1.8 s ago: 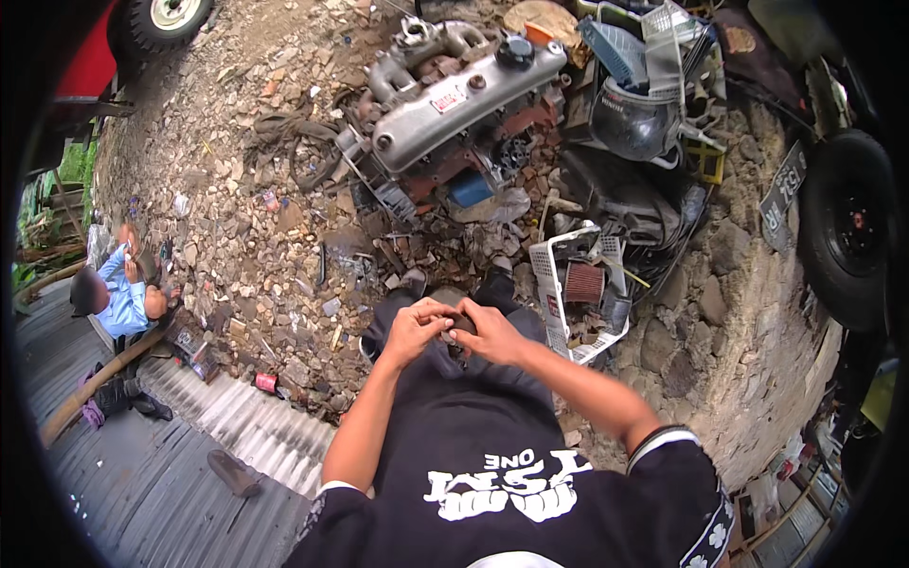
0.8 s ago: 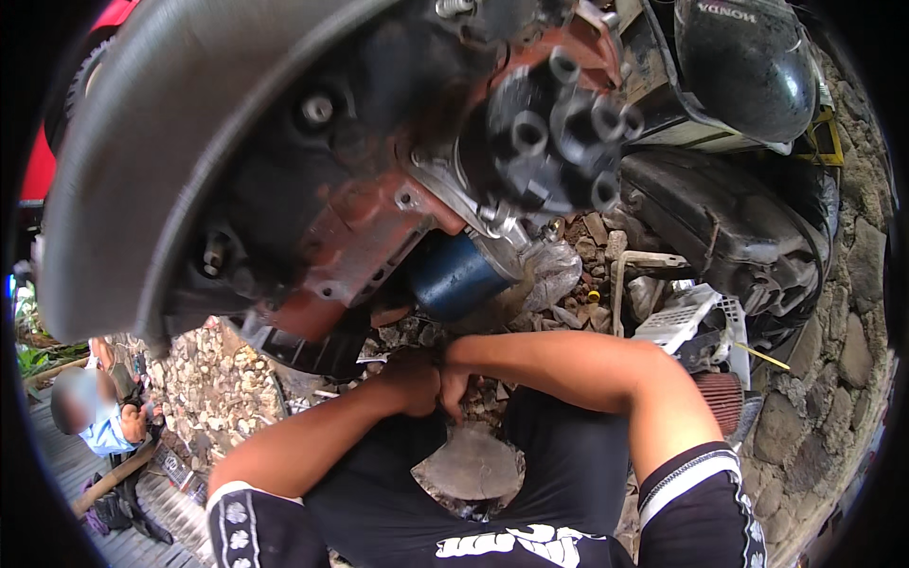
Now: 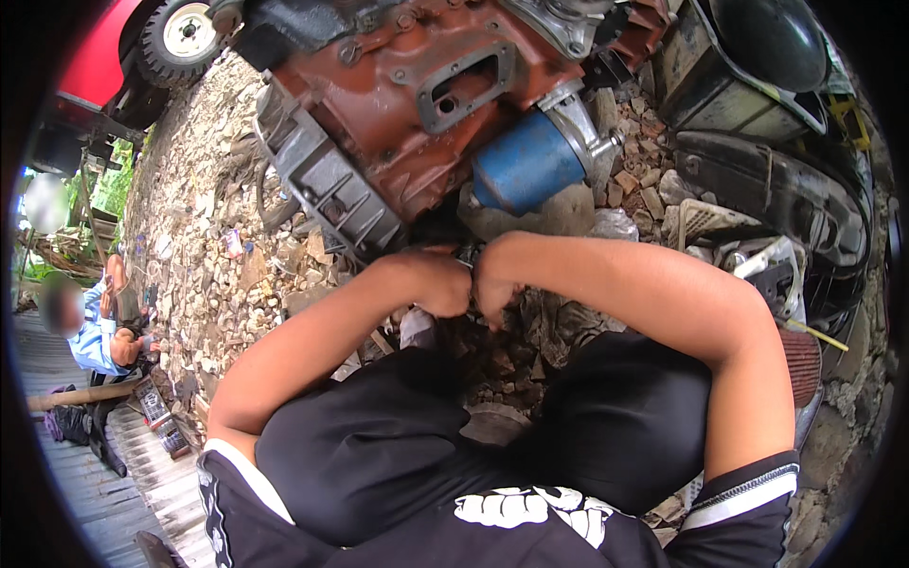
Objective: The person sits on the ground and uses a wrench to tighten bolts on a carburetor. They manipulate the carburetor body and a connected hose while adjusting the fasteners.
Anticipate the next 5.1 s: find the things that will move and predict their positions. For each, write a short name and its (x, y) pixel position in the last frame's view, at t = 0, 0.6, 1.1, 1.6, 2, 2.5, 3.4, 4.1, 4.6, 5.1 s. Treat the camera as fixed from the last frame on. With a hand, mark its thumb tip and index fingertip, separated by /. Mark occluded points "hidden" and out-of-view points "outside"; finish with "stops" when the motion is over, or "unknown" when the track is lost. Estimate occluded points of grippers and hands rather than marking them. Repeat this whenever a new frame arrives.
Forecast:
metal carburetor with hose: (321, 343) (321, 343) (321, 343) (321, 343) (321, 343) (321, 343) hidden (247, 410) (209, 467) (279, 348)
small flat brown piece: hidden (485, 283) (454, 251) (346, 251) (249, 254) (213, 237) (236, 365) (339, 171) (440, 234) hidden
left hand: (458, 305)/(455, 299) (471, 278)/(478, 278) (380, 322)/(413, 290) (239, 450)/(225, 397) (217, 391)/(223, 373) (341, 337)/(322, 324) (337, 339)/(320, 327) (258, 412)/(232, 409) (243, 482)/(182, 474) (314, 358)/(250, 337)
right hand: (497, 331)/(508, 314) (485, 312)/(514, 284) (407, 282)/(425, 250) (225, 262)/(266, 198) (245, 259)/(248, 254) (209, 257)/(223, 225) (234, 401)/(231, 343) (318, 202)/(322, 176) (426, 250)/(425, 233) (458, 307)/(446, 296)

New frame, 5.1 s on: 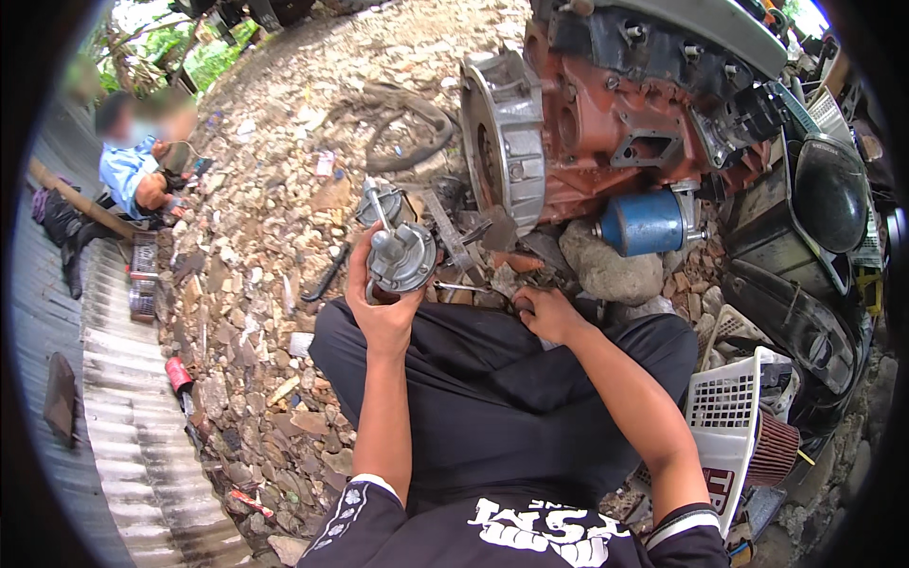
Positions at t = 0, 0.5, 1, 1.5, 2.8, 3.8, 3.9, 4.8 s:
metal carburetor with hose: (405, 248) (390, 240) (404, 246) (415, 242) (506, 300) (535, 310) (528, 304) (521, 303)
silver combination wrench: (460, 287) (477, 282) (494, 278) (510, 273) (624, 341) (623, 276) (615, 275) (565, 236)
left hand: (429, 277)/(376, 225) (419, 275)/(372, 242) (413, 274)/(386, 242) (407, 275)/(391, 244) (476, 341)/(458, 253) (537, 364)/(524, 289) (542, 352)/(519, 281) (518, 352)/(499, 268)
right hand: (525, 314)/(518, 301) (521, 307)/(513, 293) (484, 296)/(484, 290) (535, 288)/(536, 282) (568, 286)/(546, 279) (602, 297)/(575, 301) (595, 298)/(573, 299) (590, 322)/(554, 277)

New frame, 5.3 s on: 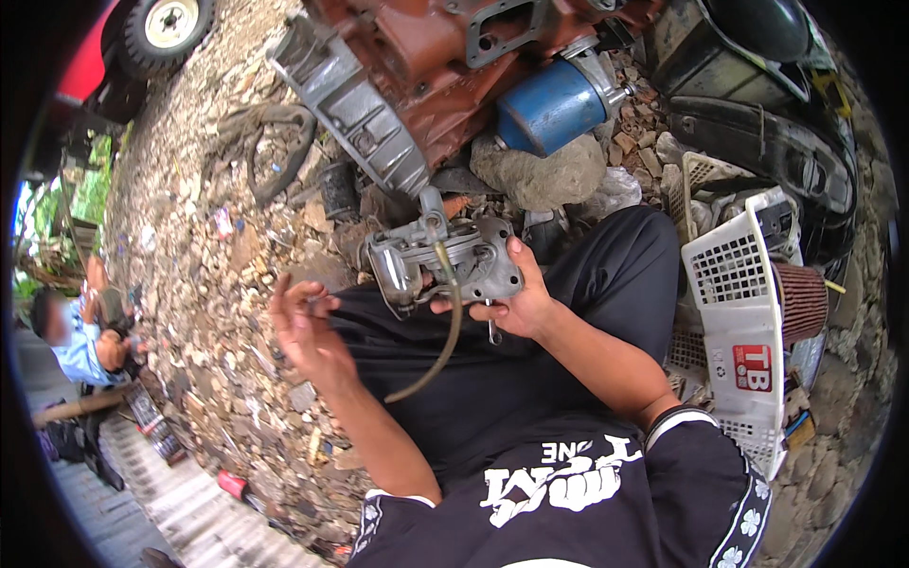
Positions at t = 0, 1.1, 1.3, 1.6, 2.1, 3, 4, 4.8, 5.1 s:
metal carburetor with hose: (440, 264) (374, 297) (386, 294) (398, 291) (385, 290) (385, 291) (401, 284) (421, 283) (445, 288)
silver combination wrench: (491, 318) (518, 280) (496, 285) (489, 251) (477, 257) (460, 299) (497, 285) (503, 289) (521, 282)
left hand: (297, 313)/(285, 276) (351, 305)/(365, 274) (361, 301)/(375, 269) (380, 299)/(388, 269) (366, 299)/(367, 276) (374, 296)/(371, 276) (373, 291)/(384, 271) (414, 291)/(407, 281) (436, 296)/(433, 281)
right hand: (514, 232)/(446, 248) (493, 272)/(475, 272) (481, 289)/(479, 285) (501, 231)/(485, 224) (494, 238)/(507, 246) (473, 305)/(479, 302) (495, 279)/(486, 303) (489, 288)/(498, 303) (511, 294)/(514, 286)

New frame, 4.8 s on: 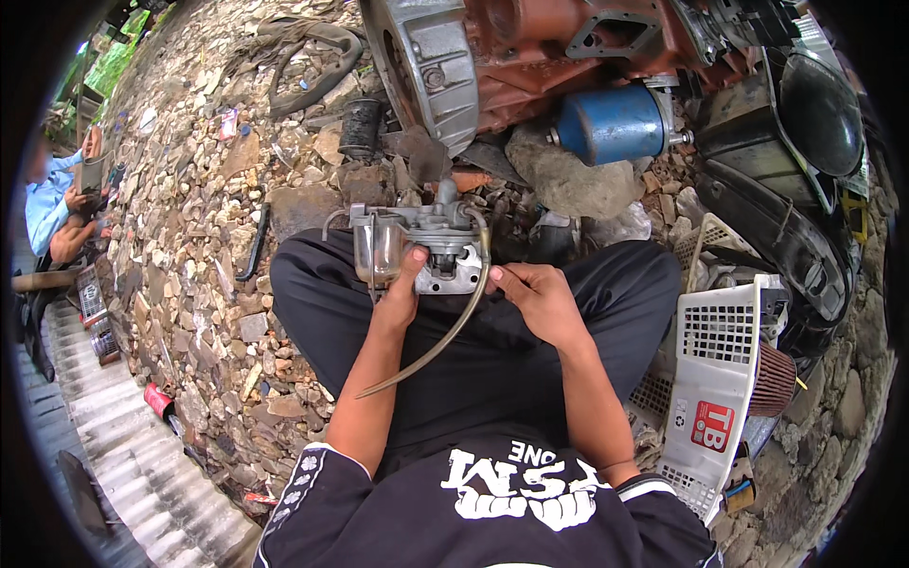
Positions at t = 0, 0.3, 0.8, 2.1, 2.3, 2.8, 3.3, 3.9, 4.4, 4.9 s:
metal carburetor with hose: (423, 244) (444, 257) (433, 248) (434, 243) (435, 245) (436, 244) (434, 243) (424, 238) (420, 242) (407, 238)
silver combination wrench: (506, 277) (530, 276) (525, 288) (511, 249) (513, 243) (516, 247) (517, 243) (486, 228) (485, 231) (479, 231)
left hand: (415, 250)/(408, 238) (434, 263)/(431, 247) (421, 247)/(423, 235) (419, 233)/(426, 223) (427, 233)/(428, 221) (420, 228)/(429, 222) (418, 227)/(427, 223) (411, 229)/(417, 223) (404, 234)/(414, 227) (392, 228)/(409, 222)
right hand: (493, 272)/(495, 289) (518, 284)/(521, 277) (523, 290)/(522, 285) (470, 271)/(487, 255) (477, 264)/(505, 264) (477, 263)/(505, 269) (474, 261)/(501, 261) (462, 251)/(480, 243) stops

